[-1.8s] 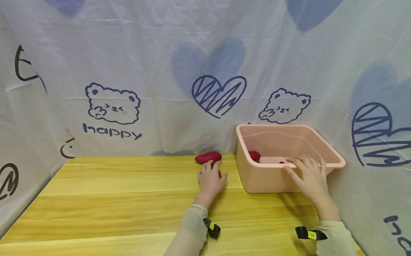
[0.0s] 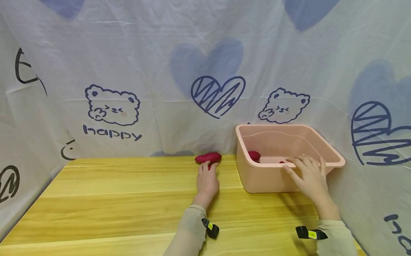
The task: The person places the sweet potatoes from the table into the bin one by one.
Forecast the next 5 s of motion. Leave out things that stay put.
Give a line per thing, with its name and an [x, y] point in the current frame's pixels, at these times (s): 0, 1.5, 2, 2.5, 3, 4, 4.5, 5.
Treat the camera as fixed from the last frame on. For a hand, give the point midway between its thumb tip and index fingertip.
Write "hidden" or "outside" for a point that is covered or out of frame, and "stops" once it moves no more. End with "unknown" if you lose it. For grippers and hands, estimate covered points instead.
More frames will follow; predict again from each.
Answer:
red sweet potato: [210, 168] [219, 153] [223, 144] [228, 136] [237, 128] [253, 129] [261, 132] [265, 136]
left hand: [214, 168] [224, 154] [227, 146] [232, 139] [241, 131] [256, 134] [264, 138] [268, 141]

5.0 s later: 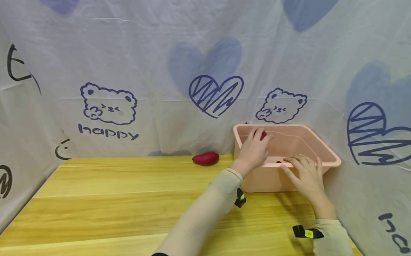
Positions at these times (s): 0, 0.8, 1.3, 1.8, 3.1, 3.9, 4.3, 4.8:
red sweet potato: [263, 136] [262, 138] hidden hidden [262, 162] stops
left hand: [265, 141] [265, 142] [266, 142] [266, 142] [243, 143] [221, 150] [216, 155] [212, 157]

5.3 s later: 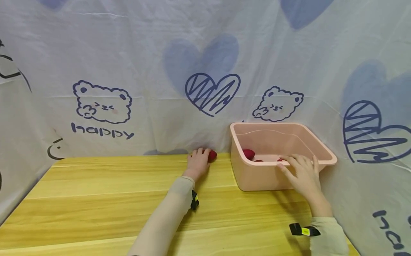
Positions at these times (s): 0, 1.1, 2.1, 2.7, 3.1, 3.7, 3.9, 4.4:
red sweet potato: [204, 156] [204, 156] [208, 147] [214, 139] [219, 133] [236, 128] [243, 128] [256, 134]
left hand: [208, 155] [206, 153] [210, 145] [214, 138] [219, 131] [233, 126] [240, 128] [253, 133]

